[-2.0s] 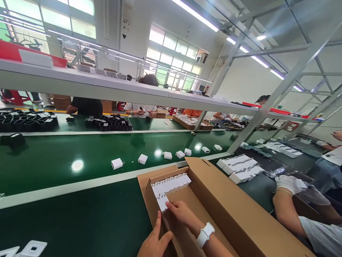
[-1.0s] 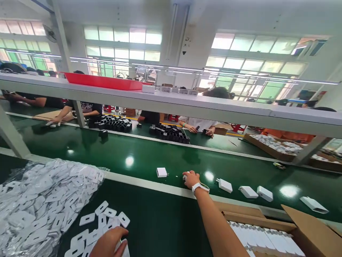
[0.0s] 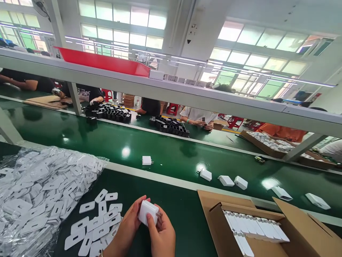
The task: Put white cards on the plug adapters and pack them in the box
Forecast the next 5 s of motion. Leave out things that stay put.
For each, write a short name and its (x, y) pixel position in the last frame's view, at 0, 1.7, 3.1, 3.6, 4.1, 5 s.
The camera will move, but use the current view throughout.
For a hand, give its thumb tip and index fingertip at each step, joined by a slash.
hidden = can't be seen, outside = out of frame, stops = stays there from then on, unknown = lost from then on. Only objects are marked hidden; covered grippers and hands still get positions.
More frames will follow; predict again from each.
white plug adapter: (149, 212) (171, 254) outside outside outside outside
white slotted card: (140, 211) (162, 241) hidden hidden hidden hidden
left hand: (136, 199)/(146, 197) (161, 246)/(168, 229) outside/(169, 236) outside (153, 255)/outside (147, 239)/(157, 254)

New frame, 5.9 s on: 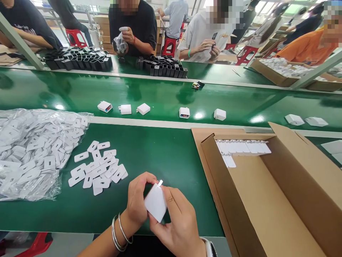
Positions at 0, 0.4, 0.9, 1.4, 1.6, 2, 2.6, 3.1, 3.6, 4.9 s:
white plug adapter: (156, 202) (156, 197) (154, 200) (157, 201) (156, 200) (152, 197) (150, 204) (180, 240) (255, 170) hidden
left hand: (145, 177)/(157, 188) (137, 167)/(155, 180) (145, 171)/(146, 176) (142, 170)/(147, 173) (140, 167)/(146, 174) (133, 162)/(143, 170) (129, 167)/(138, 180) (171, 179)/(182, 195) (238, 237)/(257, 217) unknown
right hand: (154, 207)/(155, 189) (155, 204)/(153, 189) (153, 213)/(154, 190) (157, 214)/(156, 192) (157, 212)/(156, 189) (148, 211)/(151, 187) (154, 217)/(157, 190) outside/(185, 215) (256, 166)/(255, 172) (194, 124)/(193, 125)

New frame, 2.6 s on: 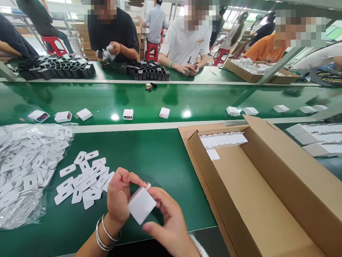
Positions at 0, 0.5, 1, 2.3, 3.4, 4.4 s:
white plug adapter: (142, 205) (170, 233) (234, 157) hidden hidden (224, 156)
white plug adapter: (165, 113) (165, 113) (165, 113) (165, 113) (108, 157) (122, 210)
left hand: (117, 172)/(128, 183) (155, 177)/(169, 190) (225, 220)/(238, 199) unknown
right hand: (147, 217)/(148, 190) outside/(175, 209) (234, 153)/(234, 159) (177, 122)/(177, 123) (127, 165)/(127, 147) unknown

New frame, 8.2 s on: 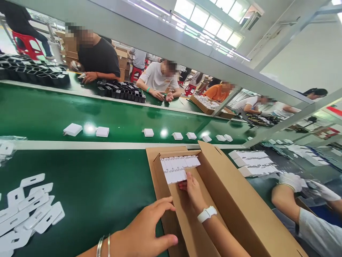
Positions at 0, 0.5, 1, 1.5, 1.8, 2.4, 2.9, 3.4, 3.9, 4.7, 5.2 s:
white plug adapter: (182, 176) (185, 168) stops
white plug adapter: (149, 132) (149, 132) (116, 124) (56, 143) (64, 182) (58, 188) (62, 186) (62, 186) (55, 185) (56, 183) (42, 199)
white slotted card: hidden hidden hidden hidden (69, 181) hidden hidden hidden hidden hidden (60, 202)
right hand: (186, 170)/(183, 177) (164, 131)/(164, 131) (127, 124)/(129, 123) (91, 147)/(105, 136) (88, 190)/(100, 170) (86, 199)/(89, 180) (87, 198)/(90, 181) (86, 200)/(89, 188) (87, 200)/(96, 184) (86, 197)/(91, 181) (72, 209)/(77, 190)

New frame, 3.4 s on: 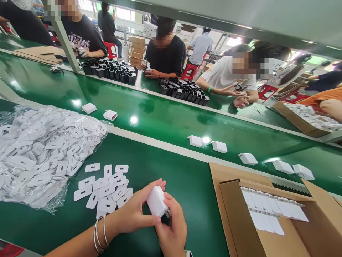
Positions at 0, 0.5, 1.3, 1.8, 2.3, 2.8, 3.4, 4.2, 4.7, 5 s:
white plug adapter: (157, 201) (161, 203) (161, 199) (152, 204) (180, 222) (153, 214) (155, 214) (157, 222) (157, 239) (155, 237)
white slotted card: hidden hidden hidden (135, 200) (128, 195) (130, 206) (129, 204) hidden hidden hidden
left hand: (161, 221)/(162, 181) (147, 198)/(162, 181) (142, 183)/(161, 177) (142, 174)/(154, 180) (136, 170)/(144, 173) (142, 177)/(153, 189) (140, 175)/(152, 188) (140, 179)/(159, 200) (144, 190)/(163, 211) (141, 186)/(162, 207)
right hand: (157, 211)/(161, 200) (155, 210)/(166, 198) (155, 206)/(161, 191) (144, 214)/(149, 195) (165, 227)/(178, 213) (137, 223)/(151, 204) (137, 222)/(151, 203) (139, 229)/(144, 208) (139, 233)/(142, 211) (137, 232)/(139, 209)

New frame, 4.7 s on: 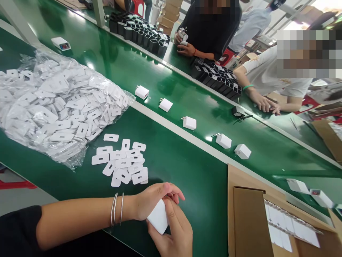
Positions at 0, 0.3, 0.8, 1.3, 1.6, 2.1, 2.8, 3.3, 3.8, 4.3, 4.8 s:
white plug adapter: (158, 216) (157, 213) (158, 209) (186, 213) (165, 209) (161, 222) (158, 221) (185, 226) (183, 232) (178, 239) (183, 242)
white slotted card: hidden hidden (150, 202) (156, 188) (159, 198) hidden hidden (183, 208) hidden hidden hidden
left hand: (172, 180)/(183, 203) (170, 176)/(184, 200) (167, 163)/(180, 192) (165, 160)/(178, 177) (167, 171)/(185, 189) (168, 191)/(194, 199) (166, 184)/(182, 176) outside/(191, 210) (174, 244)/(191, 220) (169, 253)/(189, 231) outside/(187, 228)
right hand: (154, 215)/(162, 197) (153, 213)/(159, 195) (154, 211)/(159, 194) (178, 210)/(181, 197) (171, 196)/(156, 204) (165, 204)/(155, 215) (166, 207)/(154, 198) (195, 214)/(178, 207) outside/(186, 213) (174, 247)/(190, 224) outside/(196, 232)

